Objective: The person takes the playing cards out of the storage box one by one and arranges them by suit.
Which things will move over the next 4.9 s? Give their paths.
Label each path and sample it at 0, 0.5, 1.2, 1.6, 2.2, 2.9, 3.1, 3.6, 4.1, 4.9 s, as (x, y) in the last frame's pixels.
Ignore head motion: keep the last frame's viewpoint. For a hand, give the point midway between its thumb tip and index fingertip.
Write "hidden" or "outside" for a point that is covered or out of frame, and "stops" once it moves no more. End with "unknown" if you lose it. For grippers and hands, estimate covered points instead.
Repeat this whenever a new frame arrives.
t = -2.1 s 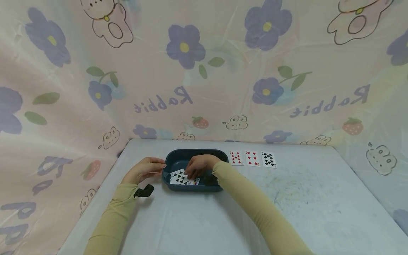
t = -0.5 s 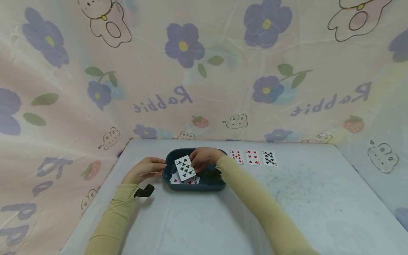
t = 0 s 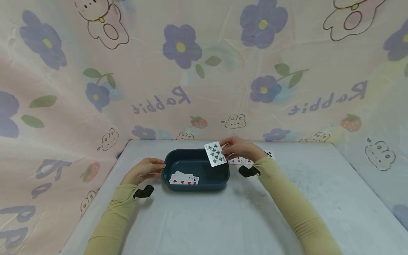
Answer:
eight of clubs card: (215, 154) (263, 163) (276, 176) stops
right hand: (222, 150) (272, 160) (285, 175) (285, 176) (286, 177) (282, 162) (269, 152) (220, 147) (194, 163) (184, 173)

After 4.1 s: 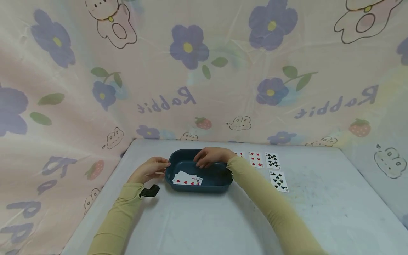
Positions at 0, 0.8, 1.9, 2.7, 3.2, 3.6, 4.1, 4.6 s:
three of hearts card: (186, 181) (185, 181) (195, 166) (225, 148) (250, 161) (259, 173) (260, 179) (260, 179)
right hand: (198, 164) (188, 174) (202, 160) (234, 151) (260, 165) (269, 177) (270, 182) (270, 183)

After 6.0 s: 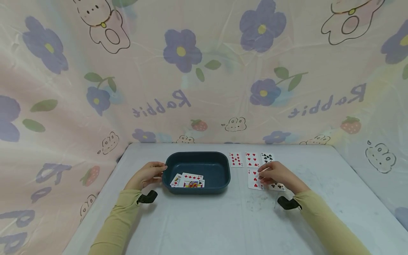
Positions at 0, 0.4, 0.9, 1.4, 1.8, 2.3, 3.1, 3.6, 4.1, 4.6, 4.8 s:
jack of spades card: (193, 183) (193, 183) (193, 183) (193, 183) (193, 183) (194, 182) (200, 167) (215, 154) (255, 149) (282, 154) (286, 156)
right hand: (261, 173) (230, 158) (201, 164) (194, 171) (192, 176) (195, 178) (205, 164) (223, 152) (266, 150) (292, 155) (296, 158)

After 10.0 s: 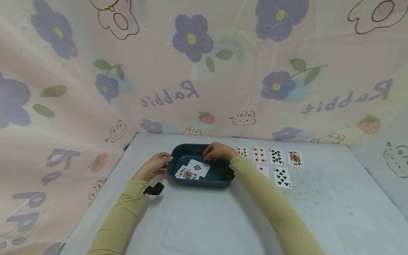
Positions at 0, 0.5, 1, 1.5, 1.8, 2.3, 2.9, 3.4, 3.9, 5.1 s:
ace of spades card: (198, 168) (198, 168) (197, 168) (198, 169) (199, 163) (209, 147) (242, 155) (285, 161) (303, 173) (303, 180)
right hand: (205, 158) (204, 164) (204, 168) (207, 167) (209, 160) (220, 149) (255, 157) (297, 167) (316, 182) (317, 187)

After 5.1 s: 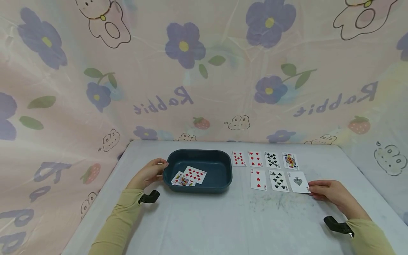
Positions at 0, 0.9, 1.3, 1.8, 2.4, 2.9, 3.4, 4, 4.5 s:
ten of diamonds card: (195, 175) (195, 175) (195, 175) (195, 175) (195, 175) (195, 175) (188, 178) (184, 181) (184, 180)
right hand: (312, 189) (315, 187) (308, 175) (249, 152) (207, 160) (199, 165) (191, 170) (187, 174) (189, 171)

